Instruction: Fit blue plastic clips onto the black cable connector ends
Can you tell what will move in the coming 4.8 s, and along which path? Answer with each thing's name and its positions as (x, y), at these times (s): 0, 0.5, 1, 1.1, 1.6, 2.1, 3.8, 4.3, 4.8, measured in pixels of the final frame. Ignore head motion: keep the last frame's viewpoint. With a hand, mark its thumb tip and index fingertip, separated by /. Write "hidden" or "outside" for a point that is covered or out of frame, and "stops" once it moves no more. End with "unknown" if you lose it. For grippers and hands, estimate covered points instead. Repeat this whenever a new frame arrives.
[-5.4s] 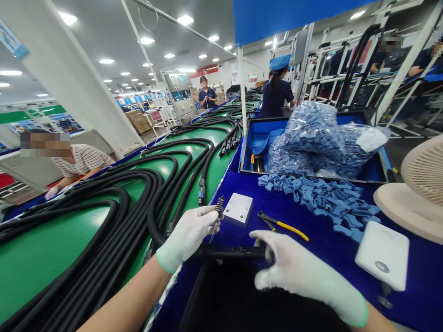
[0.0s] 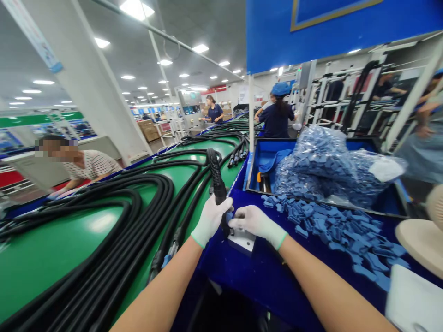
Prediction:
yellow and black pliers: (286, 261) (286, 261) (286, 261) (286, 261) (286, 261) (288, 261) (253, 280) (255, 276) (249, 269)
black corrugated cable with connector: (215, 172) (122, 283) (89, 298) (89, 298) hidden hidden hidden hidden hidden
black corrugated cable with connector: hidden hidden (114, 267) (90, 268) (142, 240) (176, 235) (172, 225) (179, 226) (180, 226)
blue plastic clip: (229, 218) outside outside outside hidden hidden hidden hidden hidden
left hand: (230, 198)/(228, 196) (111, 316)/(115, 298) outside/(98, 306) outside/(105, 295) (172, 301)/(177, 281) (227, 302)/(228, 291) (233, 251)/(239, 244) (239, 254)/(242, 246) (240, 251)/(241, 239)
right hand: (233, 224)/(238, 227) (233, 226)/(236, 228) (231, 232)/(229, 232) (218, 253)/(212, 247) outside (301, 276)/(302, 276) (250, 295)/(242, 279) (260, 301)/(260, 297) (257, 286)/(257, 286)

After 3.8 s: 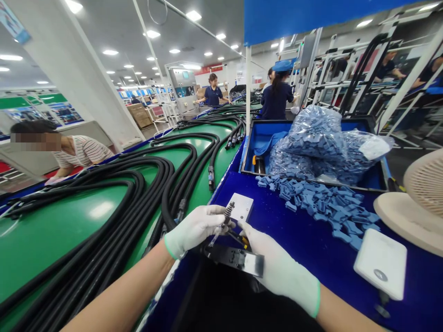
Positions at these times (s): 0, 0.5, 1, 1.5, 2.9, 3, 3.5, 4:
yellow and black pliers: (242, 241) (245, 240) (240, 236) (270, 225) (281, 232) stops
black corrugated cable with connector: (167, 198) (172, 199) (172, 199) (174, 193) (177, 193) (160, 182) (202, 127) (208, 129)
left hand: (225, 219)/(231, 215) (230, 221)/(234, 216) (231, 219)/(233, 211) (236, 212)/(241, 206) (215, 221)/(220, 217) (199, 205)/(201, 201) (237, 172)/(234, 168) (237, 177)/(233, 174)
right hand: (239, 252)/(233, 241) (248, 257)/(248, 255) (247, 248)/(247, 248) (286, 240)/(274, 228) (240, 268)/(239, 234) (260, 227)/(257, 219) (286, 206)/(277, 204) (258, 200)/(254, 198)

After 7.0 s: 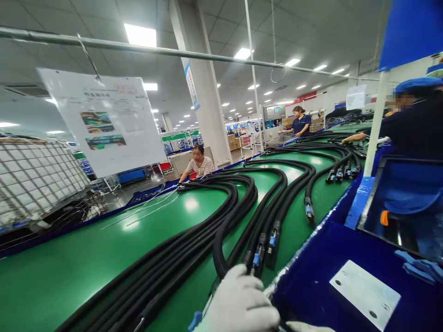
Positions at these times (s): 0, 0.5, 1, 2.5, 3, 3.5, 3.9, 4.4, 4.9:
black corrugated cable with connector: (219, 242) (227, 238) (234, 235) (251, 226) (249, 222) (268, 219) (276, 237) (272, 220) (294, 199)

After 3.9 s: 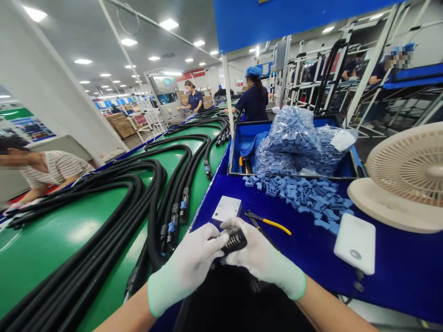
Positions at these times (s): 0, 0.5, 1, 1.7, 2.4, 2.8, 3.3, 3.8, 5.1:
yellow and black pliers: (267, 223) (267, 223) (267, 223) (267, 223) (267, 223) (267, 223) (267, 223) (267, 223) (258, 228)
black corrugated cable with connector: (152, 221) (144, 208) (167, 177) (188, 148) (192, 149) (130, 220) (130, 257) hidden hidden
black corrugated cable with connector: hidden hidden hidden hidden hidden hidden hidden (59, 240) (139, 242)
blue plastic clip: hidden hidden hidden (258, 193) (212, 199) (111, 290) (101, 327) hidden hidden
right hand: (230, 263)/(223, 231) (233, 249)/(235, 228) (270, 193)/(269, 192) (257, 194)/(255, 190) (214, 206)/(221, 205) (217, 209)/(215, 210) (218, 209)/(215, 208) outside/(153, 285) (268, 243)/(273, 244)

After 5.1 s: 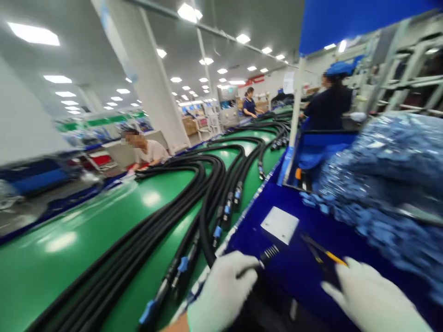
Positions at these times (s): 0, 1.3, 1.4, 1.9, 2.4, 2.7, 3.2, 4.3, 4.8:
yellow and black pliers: (327, 259) (295, 255) (292, 256) (296, 253) (321, 243) (364, 268) stops
black corrugated cable with connector: (205, 221) (220, 200) (221, 198) (225, 198) (227, 193) (229, 197) (233, 205) (243, 164) (253, 139)
left hand: (253, 275)/(263, 269) (271, 238)/(272, 235) (272, 231)/(275, 224) (282, 226)/(281, 221) (281, 218)/(285, 213) (290, 248)/(301, 239) (296, 270)/(309, 257) (268, 204)/(265, 202) (280, 184)/(277, 180)
right hand: (336, 283)/(344, 288) (296, 276)/(287, 275) (299, 275)/(291, 276) (290, 263)/(290, 260) (319, 276)/(309, 249) (302, 281)/(299, 251) (315, 295)/(296, 240) (359, 218)/(358, 211) (359, 230)/(354, 225)

